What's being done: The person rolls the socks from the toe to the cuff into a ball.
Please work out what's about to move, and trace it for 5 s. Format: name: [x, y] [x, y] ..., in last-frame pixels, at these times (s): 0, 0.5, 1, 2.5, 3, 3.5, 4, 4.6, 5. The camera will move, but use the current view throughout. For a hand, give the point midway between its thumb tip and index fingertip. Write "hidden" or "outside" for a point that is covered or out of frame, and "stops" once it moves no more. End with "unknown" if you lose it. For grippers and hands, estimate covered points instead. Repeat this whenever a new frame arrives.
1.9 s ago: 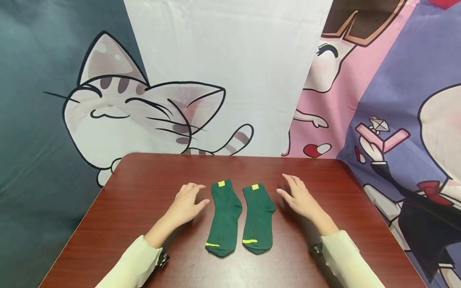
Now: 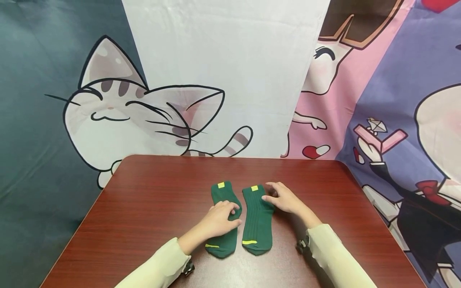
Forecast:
green sock with yellow tag: [258, 219] [258, 219] [258, 219] [263, 209] [262, 207] [255, 207] [245, 207] [236, 208] [232, 209]
left hand: [240, 218] [243, 223] [247, 231] [251, 223] [249, 226] [241, 228] [232, 227] [222, 228] [218, 228]
right hand: [264, 192] [263, 195] [264, 196] [272, 185] [269, 182] [261, 182] [252, 182] [241, 183] [237, 183]

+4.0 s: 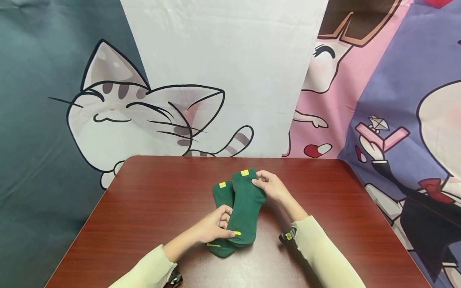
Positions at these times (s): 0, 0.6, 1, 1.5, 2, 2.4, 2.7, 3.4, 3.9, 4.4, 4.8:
green sock with yellow tag: [246, 206] [237, 207] [232, 208] [229, 209] [228, 212] [227, 213] [226, 214] [227, 218] stops
left hand: [233, 227] [223, 227] [219, 227] [214, 227] [214, 231] [213, 231] [214, 229] [216, 235] [217, 232] [221, 245] [223, 255]
right hand: [253, 181] [242, 182] [238, 183] [234, 184] [232, 188] [231, 188] [230, 185] [230, 190] [231, 191] [231, 218] [235, 233]

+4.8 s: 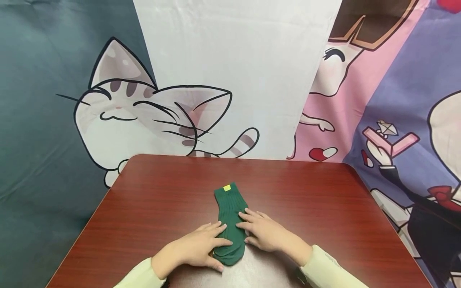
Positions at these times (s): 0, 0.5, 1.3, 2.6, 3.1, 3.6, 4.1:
right hand: [240, 236] [237, 258] [235, 265] [237, 254] [238, 254] [236, 254] [234, 257]

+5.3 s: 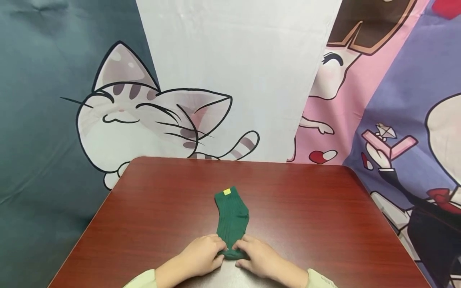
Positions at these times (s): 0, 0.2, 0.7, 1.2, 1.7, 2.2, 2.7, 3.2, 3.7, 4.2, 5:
left hand: [224, 258] [225, 261] [225, 257] [223, 253] [225, 254] [223, 261] [223, 258] [222, 257] [223, 254] [223, 254] [223, 247]
right hand: [233, 261] [233, 263] [234, 258] [235, 253] [238, 253] [239, 255] [237, 260] [235, 261] [235, 256] [235, 255] [236, 247]

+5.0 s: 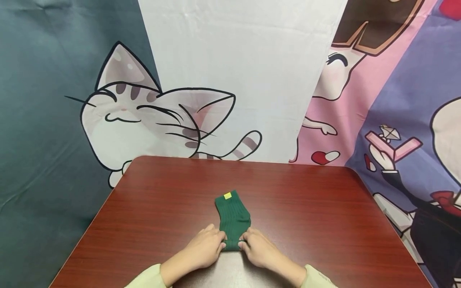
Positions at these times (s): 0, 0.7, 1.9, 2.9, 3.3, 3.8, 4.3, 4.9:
left hand: [225, 247] [226, 245] [228, 251] [227, 246] [228, 242] [228, 241] stops

